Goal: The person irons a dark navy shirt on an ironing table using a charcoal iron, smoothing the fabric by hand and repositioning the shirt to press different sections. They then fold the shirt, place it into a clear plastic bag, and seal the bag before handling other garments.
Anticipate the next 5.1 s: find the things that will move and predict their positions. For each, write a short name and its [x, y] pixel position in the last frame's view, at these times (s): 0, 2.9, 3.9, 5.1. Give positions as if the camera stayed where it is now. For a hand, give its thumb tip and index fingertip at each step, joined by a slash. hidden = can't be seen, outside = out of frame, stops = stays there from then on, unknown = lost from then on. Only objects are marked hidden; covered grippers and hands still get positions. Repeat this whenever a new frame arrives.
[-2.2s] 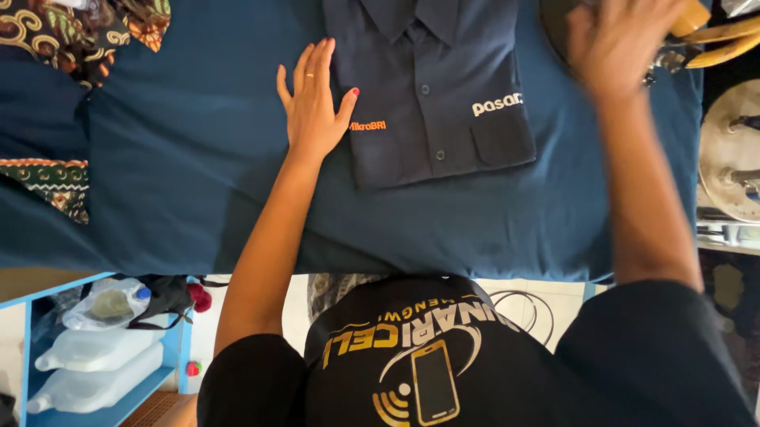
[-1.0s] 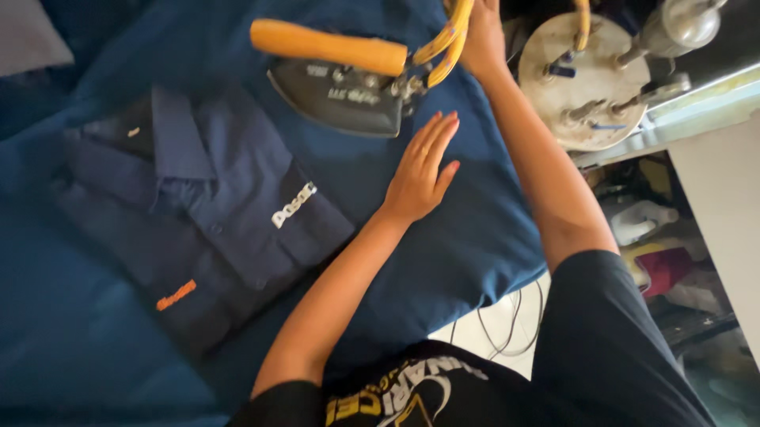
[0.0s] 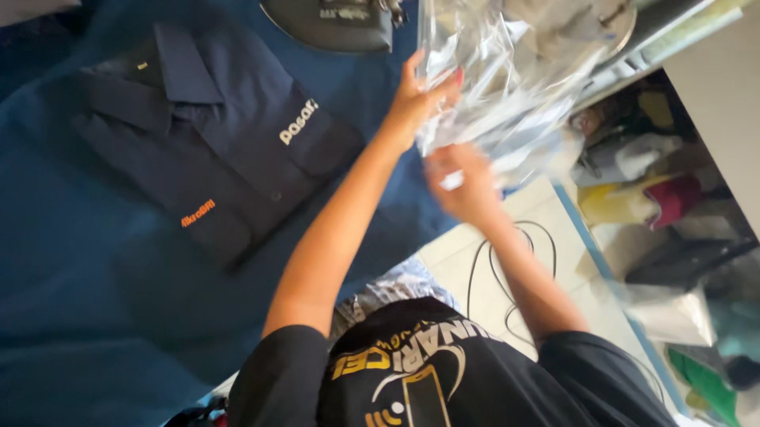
clear plastic bag: [511, 83] [188, 170] [222, 244] [206, 258]
left hand: [450, 84]/[429, 48] [79, 122]/[61, 107] [299, 240]/[291, 234] [287, 248]/[247, 250]
right hand: [433, 168]/[436, 152] [305, 260]/[278, 247] [355, 221]/[345, 205] [303, 231]/[307, 234]

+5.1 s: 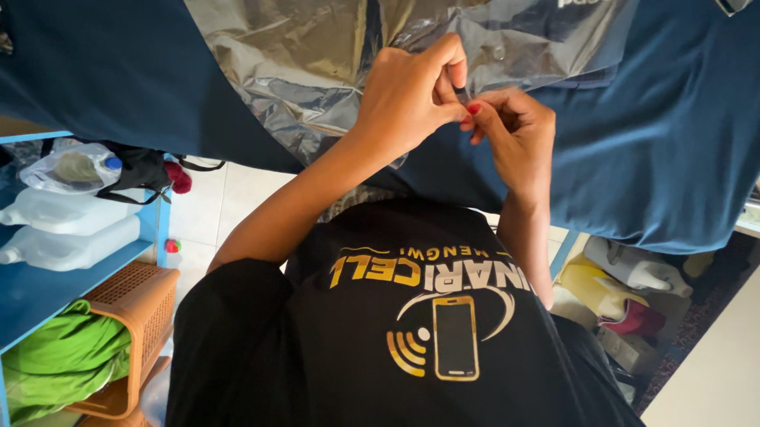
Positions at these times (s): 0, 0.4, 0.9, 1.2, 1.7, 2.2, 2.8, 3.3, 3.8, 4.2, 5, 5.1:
clear plastic bag: [392, 42] [387, 41] [389, 40] [388, 42] [404, 31] [395, 33] [413, 17] [385, 18] [386, 0] outside outside outside
left hand: [474, 108]/[453, 77] [468, 103]/[468, 98] [470, 115]/[453, 108] [472, 120]/[442, 105] [447, 107]/[439, 102] [450, 111]/[433, 100] [411, 74]/[412, 64] [403, 8]/[408, 20] [444, 38]/outside [473, 19]/[462, 18] [481, 55]/[471, 22] [480, 62]/[474, 40]
right hand: [476, 101]/[473, 107] [511, 92]/[493, 100] [481, 105]/[473, 111] [479, 106]/[505, 126] [477, 96]/[475, 67] [478, 91]/[472, 60] [524, 47]/[528, 34] [443, 18]/[438, 13] [480, 27]/[476, 14] [500, 42]/[537, 7] [520, 49]/[551, 13] [529, 49]/[538, 35]

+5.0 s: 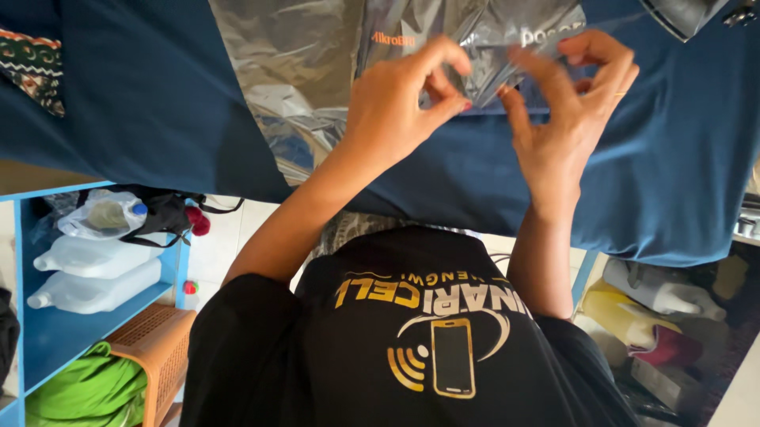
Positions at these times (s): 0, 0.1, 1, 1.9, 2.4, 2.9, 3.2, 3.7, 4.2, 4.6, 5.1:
clear plastic bag: [392, 42] [392, 34] [387, 33] [399, 36] [401, 42] [383, 49] [381, 48] [389, 32] [385, 45] [383, 49] [375, 53]
left hand: [467, 100]/[455, 73] [466, 105]/[459, 88] [400, 92]/[387, 89] [497, 95]/[502, 61] [485, 105]/[475, 92] [438, 52]/[436, 79] [439, 32]/[440, 70] [471, 48]/[462, 33] [498, 99]/[509, 69] [507, 115]/[478, 71] [512, 119]/[473, 84]
right hand: [503, 92]/[525, 62] [512, 92]/[517, 80] [557, 89]/[568, 72] [562, 78]/[556, 58] [505, 109]/[508, 82] [441, 96]/[458, 107] [427, 66]/[447, 83] [559, 66]/[562, 62] [544, 90]/[570, 71] [528, 99]/[541, 120] [509, 83]/[540, 69]

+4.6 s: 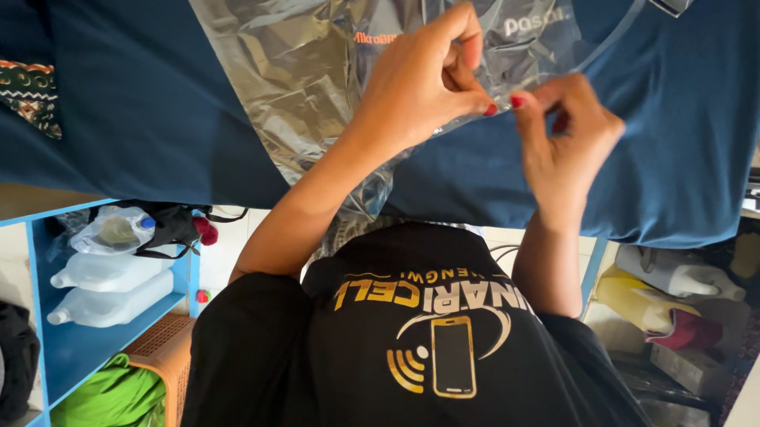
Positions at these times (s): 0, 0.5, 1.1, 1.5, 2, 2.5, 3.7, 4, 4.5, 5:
clear plastic bag: [368, 47] [361, 51] [364, 55] [364, 58] [366, 69] [379, 70] [368, 67] [362, 68] [380, 60] [371, 62]
left hand: [497, 104]/[464, 62] [502, 108]/[461, 76] [494, 108]/[477, 101] [492, 119]/[477, 103] [465, 87]/[462, 85] [474, 92]/[475, 87] [482, 110]/[437, 81] [473, 121]/[433, 84] [436, 92]/[446, 88] [458, 110]/[444, 107]
right hand: [518, 87]/[534, 107] [497, 72]/[528, 55] [511, 77]/[529, 57] [502, 76]/[502, 83] [501, 83]/[510, 78] [541, 66]/[556, 55] [473, 101]/[491, 106] [485, 105]/[495, 82] [517, 80]/[522, 69] [492, 109]/[508, 53]

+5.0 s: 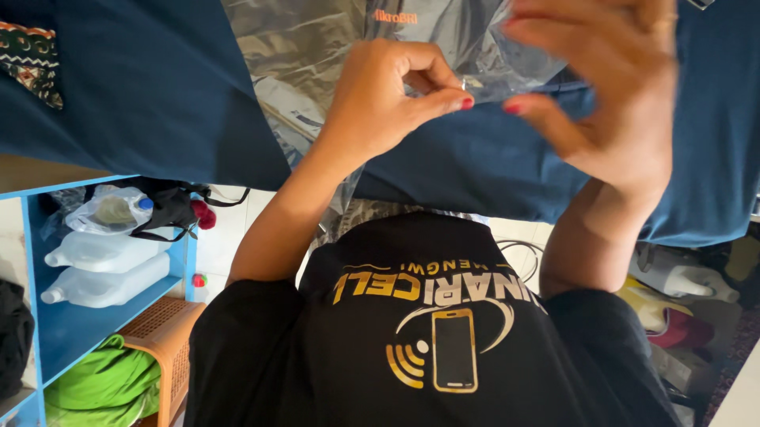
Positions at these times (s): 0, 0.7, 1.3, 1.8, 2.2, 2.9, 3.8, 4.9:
clear plastic bag: [380, 42] [384, 38] [374, 28] [376, 30] [376, 33] [374, 34] [382, 34] [397, 53]
left hand: [467, 96]/[453, 93] [434, 7]/[436, 33] [434, 12]/[438, 40] [446, 20]/[441, 45] [457, 73]/[474, 26] [465, 89]/[455, 67] [466, 83]/[451, 70] [411, 22]/[403, 20]
right hand: [505, 95]/[525, 35] [446, 57]/[458, 75] [528, 6]/[513, 14] [512, 48]/[507, 43] [496, 70]/[504, 53] [512, 71]/[529, 52] [525, 56]/[545, 18] [529, 88]/[535, 101]

